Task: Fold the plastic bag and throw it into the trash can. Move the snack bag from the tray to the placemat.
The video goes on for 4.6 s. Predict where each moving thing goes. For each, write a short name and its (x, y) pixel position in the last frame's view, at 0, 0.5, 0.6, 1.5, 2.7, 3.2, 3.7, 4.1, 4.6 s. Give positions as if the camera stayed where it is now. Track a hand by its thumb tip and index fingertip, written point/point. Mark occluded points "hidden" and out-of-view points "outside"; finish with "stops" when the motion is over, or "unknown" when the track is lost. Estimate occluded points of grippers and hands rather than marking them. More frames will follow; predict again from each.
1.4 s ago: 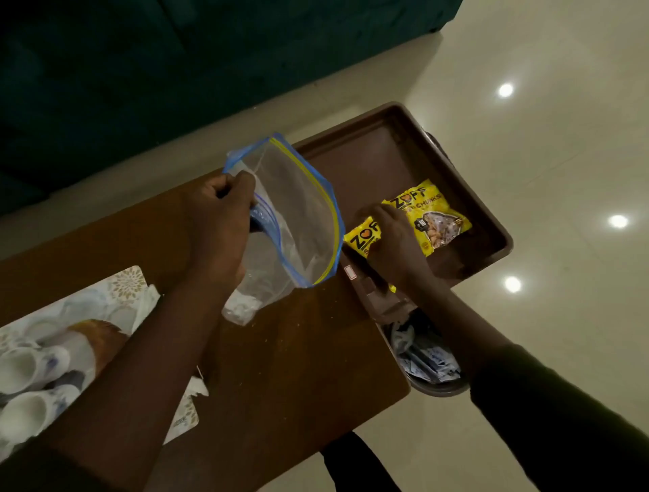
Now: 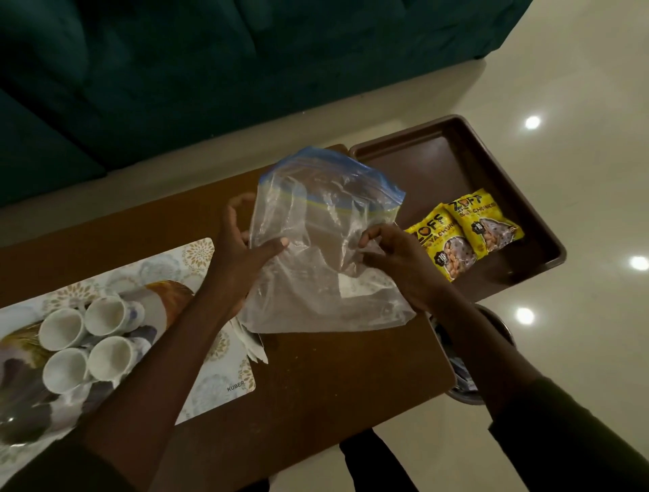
clear zip plastic bag with blue seal: (322, 249) (321, 265) (320, 265) (326, 258) (388, 292) (503, 343) (472, 362) (462, 345) (462, 345)
left hand: (289, 238)/(260, 195) (280, 266)/(277, 233) (267, 262)/(268, 240) (334, 269)/(302, 235) (389, 244)/(407, 272) (449, 291)/(447, 304) (476, 287)/(472, 294) (472, 281)/(459, 286) (444, 227)/(434, 228)
right hand: (357, 255)/(360, 246) (349, 279)/(351, 227) (360, 273)/(362, 227) (370, 237)/(364, 217) (400, 305)/(410, 277) (546, 345)/(563, 332) (503, 349)/(541, 340) (535, 343)/(545, 333) (557, 232)/(553, 221)

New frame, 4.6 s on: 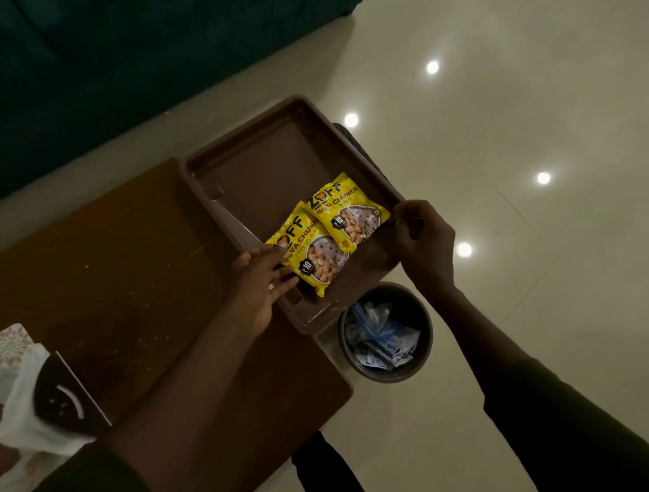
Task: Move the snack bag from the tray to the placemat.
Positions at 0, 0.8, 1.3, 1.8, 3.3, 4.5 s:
yellow Zoff snack bag: (309, 250) (314, 257) (281, 239) (147, 270) outside outside
yellow Zoff snack bag: (348, 211) (349, 223) (345, 218) (247, 214) outside outside
left hand: (286, 245)/(279, 247) (311, 249)/(296, 250) (279, 232)/(265, 226) (131, 265)/(121, 261) outside outside
right hand: (402, 221)/(396, 210) (333, 229)/(358, 181) (334, 210)/(348, 180) (238, 198)/(256, 174) outside outside

